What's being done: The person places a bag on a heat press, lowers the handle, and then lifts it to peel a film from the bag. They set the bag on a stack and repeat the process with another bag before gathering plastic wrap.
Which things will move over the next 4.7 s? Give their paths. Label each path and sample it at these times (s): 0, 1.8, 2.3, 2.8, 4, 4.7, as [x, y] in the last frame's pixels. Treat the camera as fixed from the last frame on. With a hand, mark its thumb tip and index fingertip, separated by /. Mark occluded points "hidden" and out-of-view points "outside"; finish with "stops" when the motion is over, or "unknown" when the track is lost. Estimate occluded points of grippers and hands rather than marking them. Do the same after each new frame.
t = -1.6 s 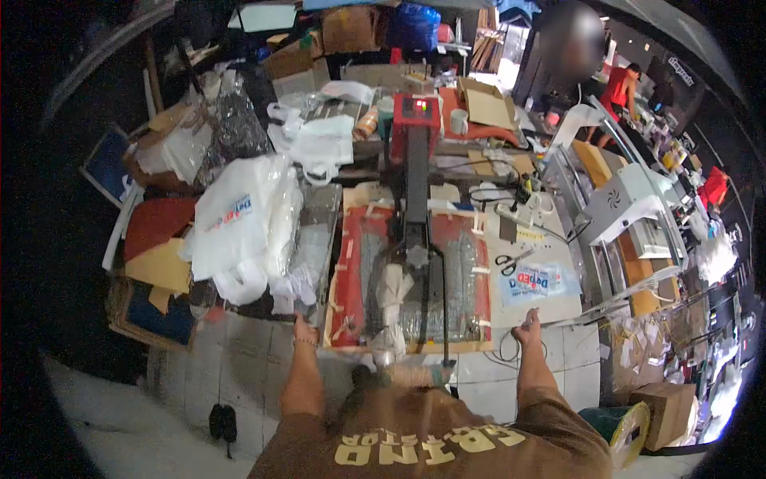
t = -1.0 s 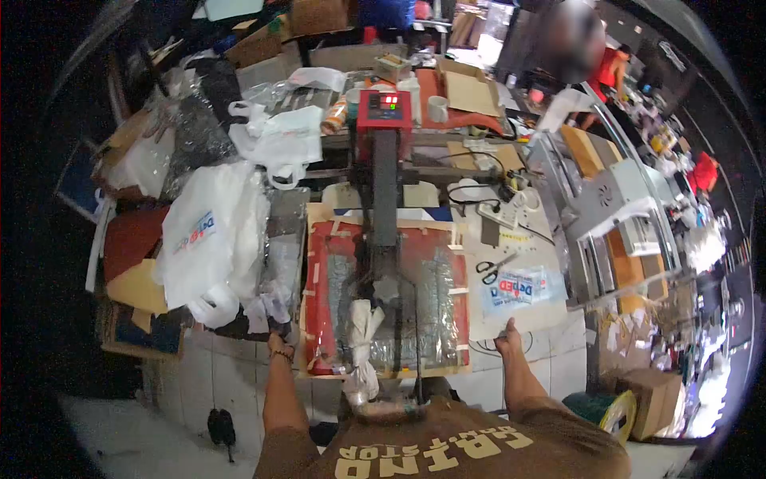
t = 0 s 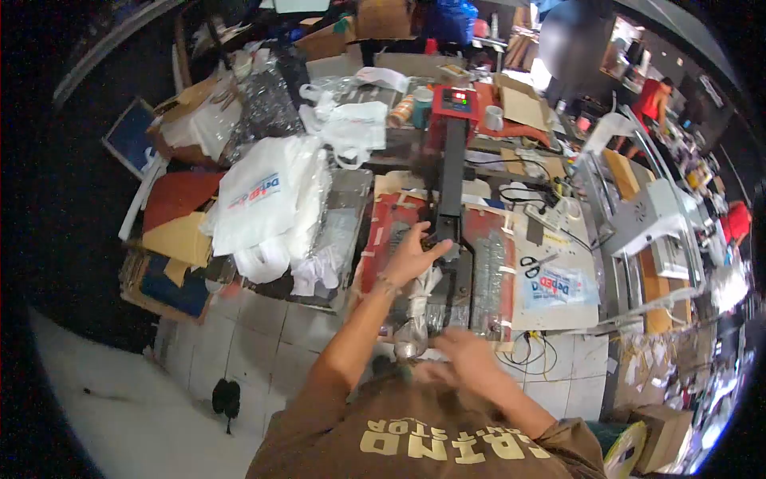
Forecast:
heat press upper platen with handle: [440, 266] hidden hidden [443, 144] [500, 153] [500, 153]
small crumpled white cloth: [316, 274] [316, 274] [316, 274] [313, 267] [471, 257] [482, 259]

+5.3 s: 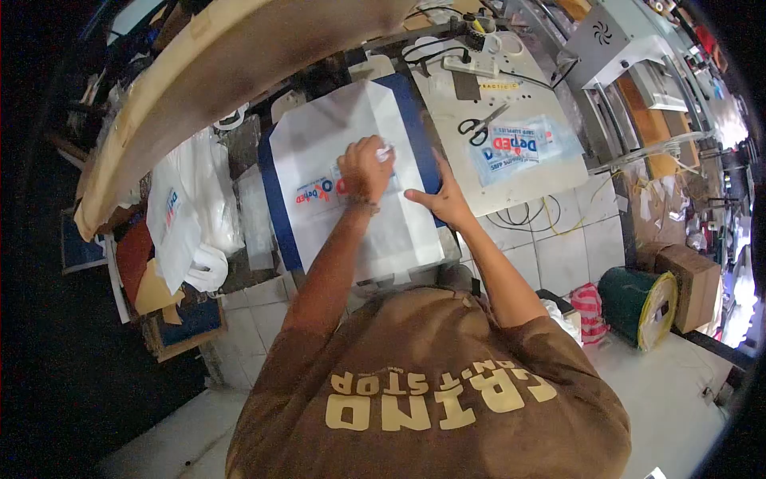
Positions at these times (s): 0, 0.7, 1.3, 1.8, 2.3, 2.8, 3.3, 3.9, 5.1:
small crumpled white cloth: [383, 153] [355, 191] [361, 199] [386, 186] [375, 197] [314, 199] [324, 214] [325, 195] [250, 248]
left hand: [388, 149]/[380, 146] [360, 189]/[349, 183] [371, 197]/[360, 188] [386, 190]/[375, 182] [378, 194]/[367, 183] [315, 197]/[309, 189] [333, 214]/[323, 202] [333, 188]/[325, 185] [376, 185]/[373, 180]
right hand: [406, 192]/[433, 146] [407, 192]/[432, 146] [406, 193]/[429, 148] [406, 193]/[430, 148] [407, 194]/[431, 147] [408, 191]/[431, 143] [389, 173]/[388, 165] [394, 185]/[393, 176] [390, 179]/[398, 160]

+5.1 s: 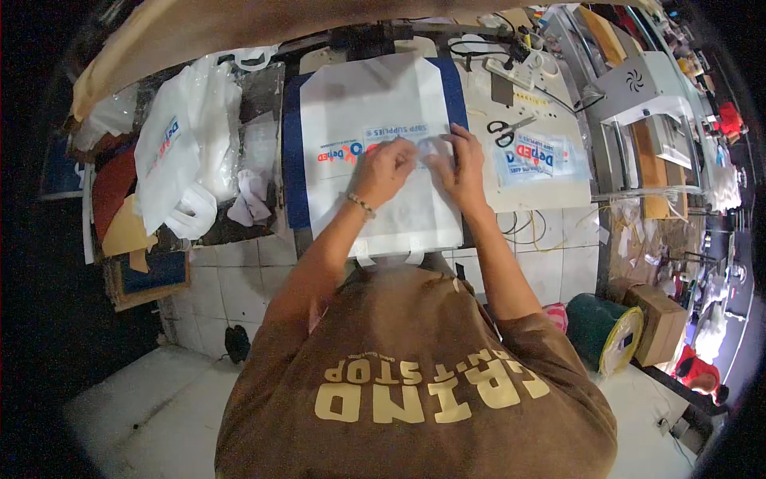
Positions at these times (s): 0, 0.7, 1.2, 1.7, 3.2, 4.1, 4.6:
clear transfer film: [377, 148] [380, 146] [367, 136] [354, 132] [366, 146] [370, 149] [372, 151]
left hand: [413, 157]/[410, 151] [388, 125]/[386, 120] [371, 110]/[370, 106] [358, 94]/[356, 91] [345, 148]/[346, 136] unknown
right hand: [431, 154]/[443, 138] [425, 174]/[427, 156] [426, 174]/[428, 155] [426, 172]/[429, 155] [398, 121]/[383, 113] stops

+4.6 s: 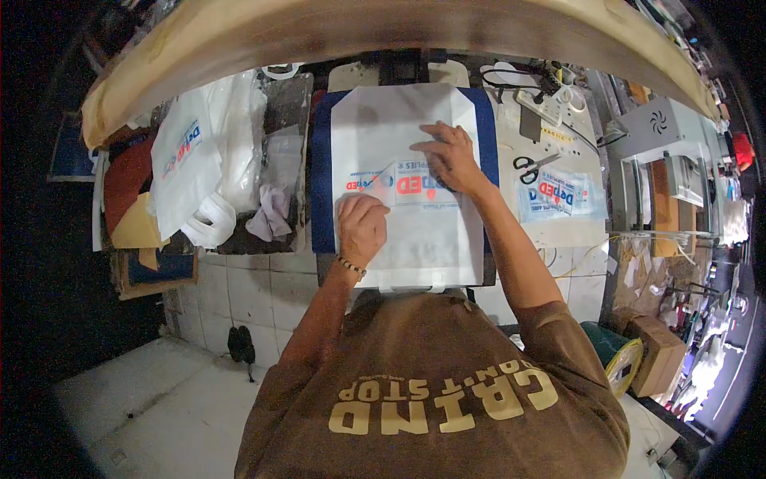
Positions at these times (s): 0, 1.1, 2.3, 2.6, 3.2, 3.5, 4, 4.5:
white printed tote bag: [406, 187] [406, 187] [409, 197] [550, 315] [505, 401] stops
clear transfer film: [403, 186] [409, 202] hidden hidden hidden hidden hidden hidden
left hand: [380, 210]/[384, 208] [395, 236]/[397, 234] [306, 275]/[307, 276] [314, 276]/[313, 276] [353, 294]/[351, 289] [361, 296]/[359, 290] [358, 293]/[355, 284] [373, 327]/[367, 320]
right hand: [432, 154]/[415, 145] [441, 156]/[422, 146] [471, 234]/[483, 236] [545, 377]/[561, 380] [488, 395]/[487, 404] [494, 398]/[488, 406] [489, 403]/[476, 411] [489, 343]/[488, 347]

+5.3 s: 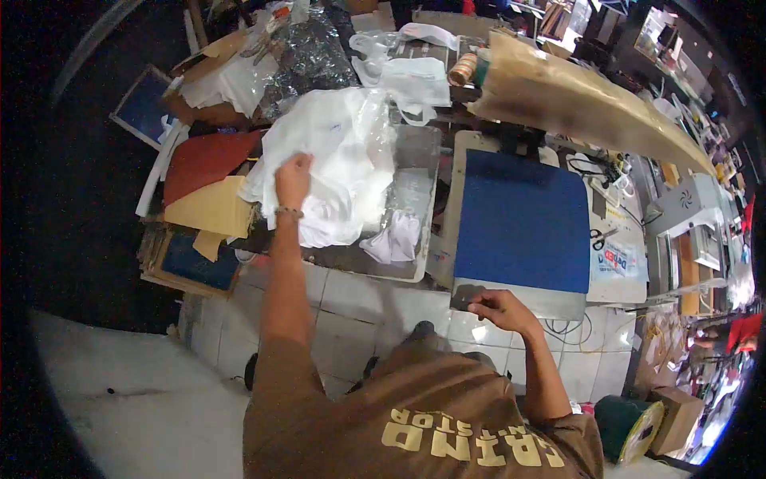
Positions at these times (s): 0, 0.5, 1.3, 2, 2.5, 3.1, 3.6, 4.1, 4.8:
heat press upper platen with handle: [586, 102] [586, 102] [586, 102] [586, 102] [586, 102] [586, 102] [586, 102] [539, 95] [540, 233]
white printed tote bag: [317, 156] [229, 101] [327, 170] [351, 205] [491, 223] [537, 242] [540, 242] [539, 241] hidden
left hand: [309, 152]/[306, 157] [183, 102]/[182, 101] [376, 243]/[380, 229] [308, 241]/[300, 235] [417, 251]/[407, 234] [482, 259]/[469, 245] unknown
right hand: [471, 306]/[473, 305] [399, 215]/[409, 213] [389, 177]/[381, 176] [401, 213]/[401, 200] [546, 255]/[542, 237] [573, 267]/[584, 257] [572, 267]/[579, 260] [578, 288]/[586, 273] [594, 369]/[598, 336]

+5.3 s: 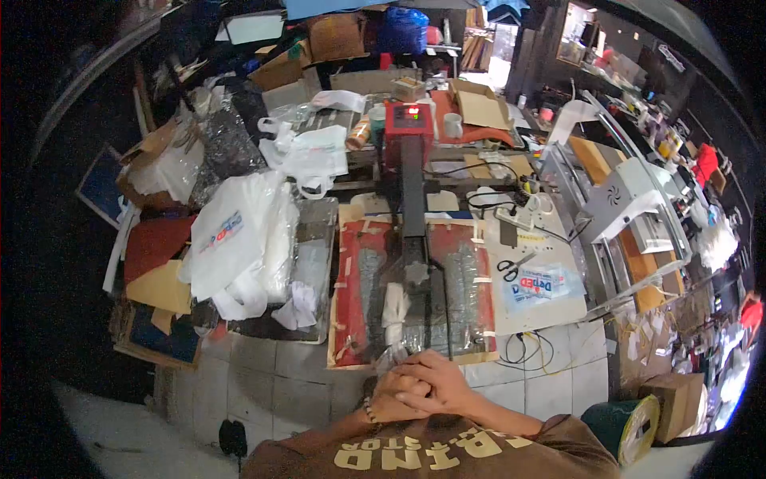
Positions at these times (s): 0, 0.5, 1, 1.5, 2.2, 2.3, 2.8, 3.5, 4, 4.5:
left hand: [433, 396]/[435, 382] [408, 286]/[397, 272] [417, 263]/[394, 251] stops
right hand: [402, 396]/[399, 369] [400, 390]/[417, 382] stops

